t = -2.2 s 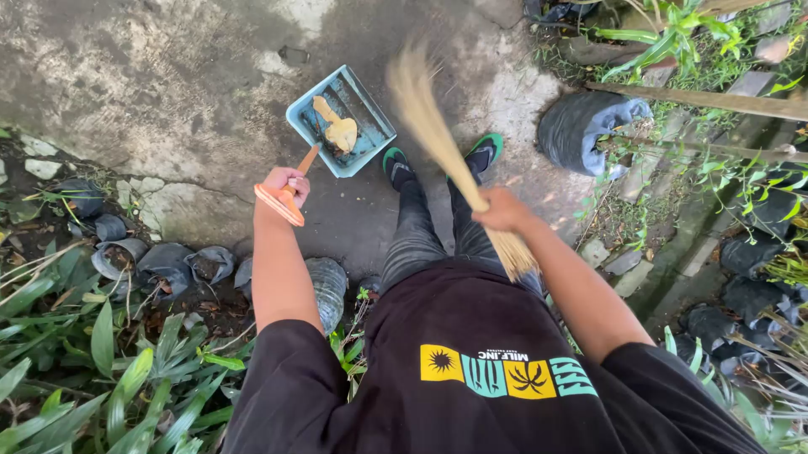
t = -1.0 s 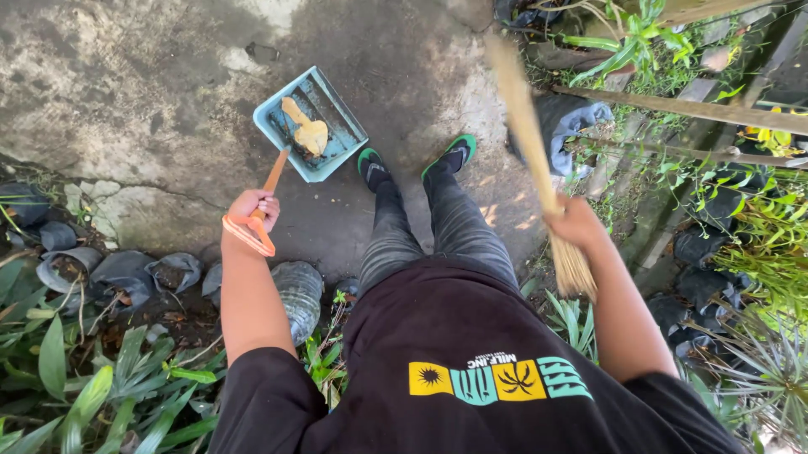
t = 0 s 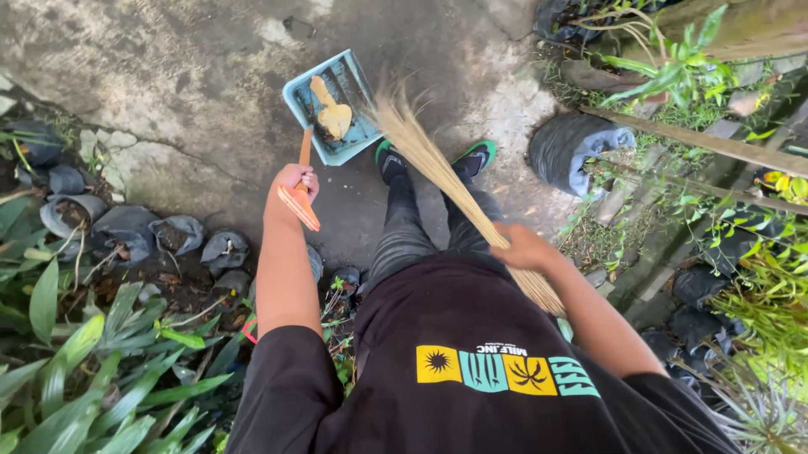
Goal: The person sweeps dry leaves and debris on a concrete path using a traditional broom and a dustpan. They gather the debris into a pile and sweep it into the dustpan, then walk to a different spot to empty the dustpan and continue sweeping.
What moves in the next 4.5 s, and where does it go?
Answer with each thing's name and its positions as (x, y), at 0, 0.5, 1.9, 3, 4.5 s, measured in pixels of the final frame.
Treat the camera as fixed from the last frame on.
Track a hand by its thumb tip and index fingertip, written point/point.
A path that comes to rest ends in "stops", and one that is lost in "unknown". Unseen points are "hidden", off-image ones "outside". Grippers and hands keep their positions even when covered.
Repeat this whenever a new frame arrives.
blue dustpan with orange handle: (330, 121) (303, 142) (293, 214) (362, 265) (398, 294)
straw stick broom: (454, 189) (467, 129) (320, 78) (299, 123) (343, 197)
dry yellow leaves: (333, 116) (305, 141) (289, 207) (360, 260) (395, 290)
left hand: (314, 168)/(307, 172) (285, 197)/(281, 201) (343, 281)/(342, 289) (408, 298)/(410, 304) (456, 323)/(459, 326)
right hand: (491, 251)/(491, 227) (478, 189)/(488, 170) (384, 112)/(362, 86) (360, 121)/(336, 103) (425, 181)/(386, 167)

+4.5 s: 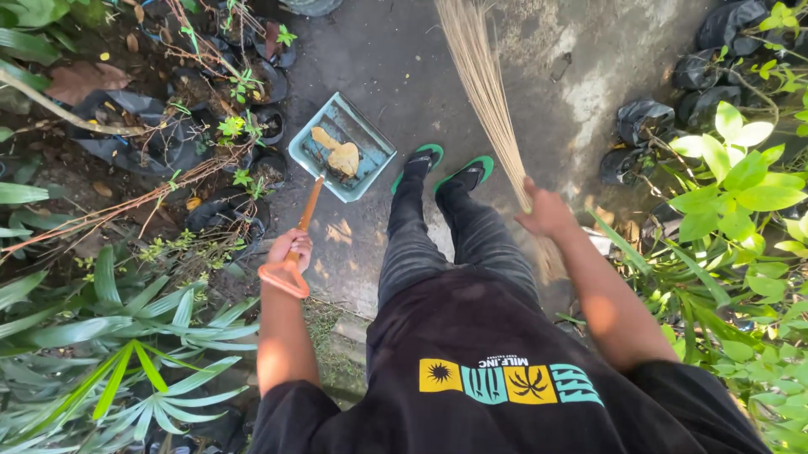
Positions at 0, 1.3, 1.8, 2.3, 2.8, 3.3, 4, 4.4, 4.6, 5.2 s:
blue dustpan with orange handle: (336, 159) (368, 116) (347, 135) (335, 138) (321, 139) (307, 166) (304, 201) (306, 220) (300, 223) (306, 217)
straw stick broom: (500, 126) (477, 210) (506, 142) (493, 132) (438, 196) (426, 86) (418, 163) (380, 170) (400, 206) (381, 197)
dry yellow leaves: (341, 155) (372, 111) (354, 133) (340, 136) (325, 139) (309, 161) (306, 198) (309, 216) (305, 216) (311, 211)
left hand: (303, 230)/(299, 234) (332, 166)/(323, 169) (317, 193)/(310, 197) (303, 224)/(296, 230) (299, 195)/(296, 201) (310, 237)/(308, 239) (318, 273)/(315, 279) (313, 272)/(313, 273) (308, 279)/(308, 278) (322, 279)/(322, 282)
right hand: (516, 216)/(526, 178) (533, 289)/(526, 254) (502, 205)/(518, 181) (524, 207)/(521, 176) (493, 251)/(482, 217) (453, 149)/(460, 121) (483, 228)/(472, 182) (437, 207)/(425, 178) (497, 242)/(465, 205) (451, 217)/(424, 194)

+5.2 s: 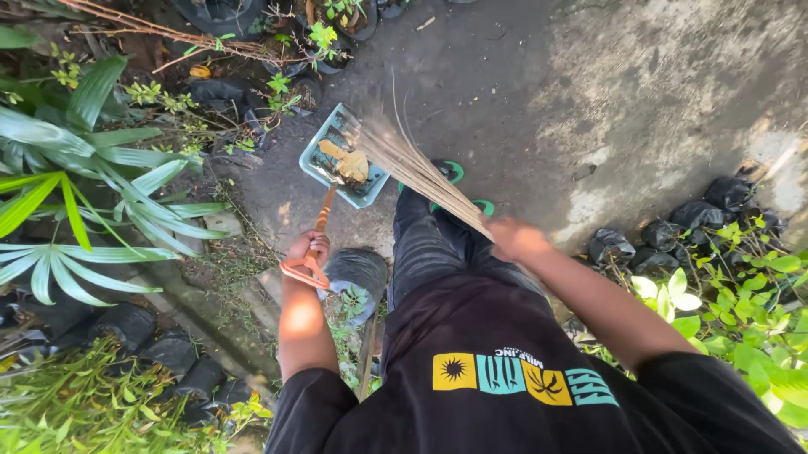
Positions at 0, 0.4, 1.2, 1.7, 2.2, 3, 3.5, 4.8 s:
straw stick broom: (444, 195) (513, 133) (495, 141) (479, 203) (489, 192) (492, 180) (521, 151) (496, 210)
left hand: (322, 232)/(320, 234) (313, 240)/(310, 242) (317, 213)/(314, 215) (313, 226)/(310, 229) (322, 227)/(314, 231) (317, 230)/(314, 232) (307, 236)/(304, 238) (318, 232)/(313, 232)
right hand: (498, 249)/(482, 216) (542, 216)/(547, 176) (517, 212)/(520, 176) (560, 291)/(544, 245) (539, 268)/(532, 234) (545, 252)/(535, 213) (544, 226)/(547, 186) (527, 276)/(531, 243)

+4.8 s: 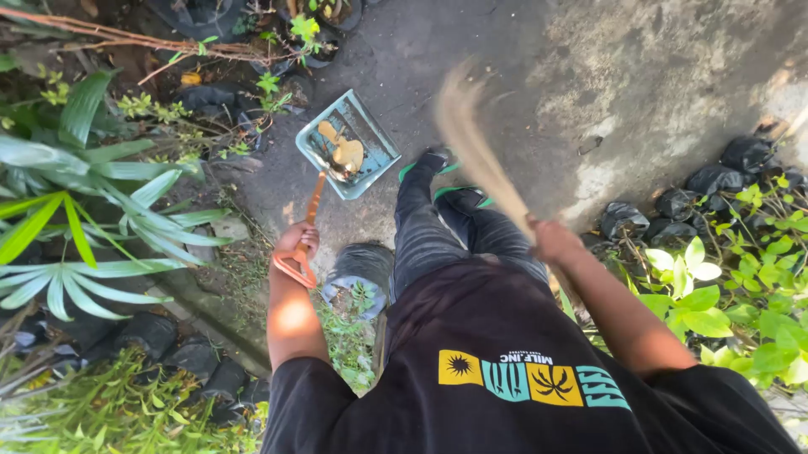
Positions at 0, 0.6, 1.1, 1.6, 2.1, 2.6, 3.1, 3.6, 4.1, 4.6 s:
blue dustpan with orange handle: (342, 155) (340, 156) (336, 167) (324, 178) (334, 164) (485, 87) (651, 65) outside outside outside
straw stick broom: (495, 184) (544, 135) (472, 169) (443, 179) (536, 142) (579, 246) (563, 242) (636, 212) (765, 185) (756, 116)
dry yellow leaves: (346, 153) (344, 154) (340, 164) (329, 173) (339, 160) (494, 85) (656, 69) outside outside outside
left hand: (316, 221)/(311, 222) (314, 227)/(310, 228) (311, 258)/(305, 262) (306, 246)/(303, 249) (300, 255)/(299, 260) (384, 183)/(376, 181) (507, 125)/(507, 117) (679, 44)/(677, 36) outside outside
right hand: (531, 250)/(534, 216) (562, 217)/(566, 179) (564, 240)/(531, 204) (513, 218)/(488, 196) (570, 260)/(581, 214) (540, 310)/(550, 307) (506, 301)/(502, 311) (572, 274)/(563, 280) (687, 240)/(674, 246) (698, 151)/(677, 169)

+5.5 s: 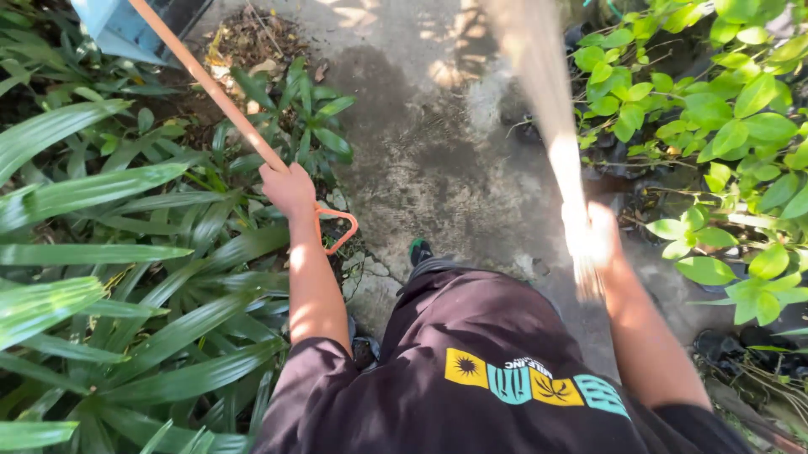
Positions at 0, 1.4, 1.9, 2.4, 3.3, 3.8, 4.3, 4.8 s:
blue dustpan with orange handle: (149, 25) outside outside outside outside outside outside outside
straw stick broom: (561, 145) (520, 244) (503, 203) (488, 151) outside outside outside outside
left hand: (290, 163)/(277, 164) (361, 136)/(355, 124) (425, 51)/(425, 48) (431, 11)/(425, 8) outside outside outside outside
right hand: (569, 208)/(567, 220) (534, 321)/(534, 325) (490, 249)/(484, 269) (464, 204)/(456, 227) outside outside outside outside

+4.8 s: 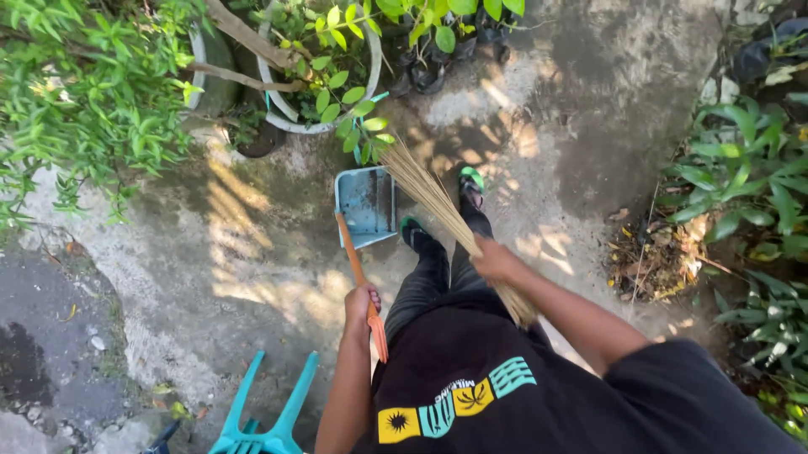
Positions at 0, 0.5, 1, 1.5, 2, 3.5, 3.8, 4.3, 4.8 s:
blue dustpan with orange handle: (364, 214) (362, 219) (360, 227) (348, 256) (317, 276) (212, 263) (223, 261) (238, 263) (230, 271)
straw stick broom: (452, 221) (439, 209) (462, 213) (449, 213) (522, 218) (416, 236) (366, 273) (412, 264) (453, 261)
left hand: (372, 286)/(373, 290) (371, 289)/(370, 293) (364, 282)/(359, 287) (347, 309)/(345, 314) (321, 354)/(331, 349) (205, 320)/(211, 327) (211, 315)/(219, 322) (208, 311)/(216, 313) (182, 345)/(196, 340)
right hand: (471, 259)/(466, 245) (457, 249)/(458, 225) (485, 254)/(491, 239) (484, 257)/(485, 233) (562, 263)/(562, 243) (434, 290)/(442, 270) (405, 331)/(416, 307) (420, 303)/(429, 296) (465, 306)/(478, 295)

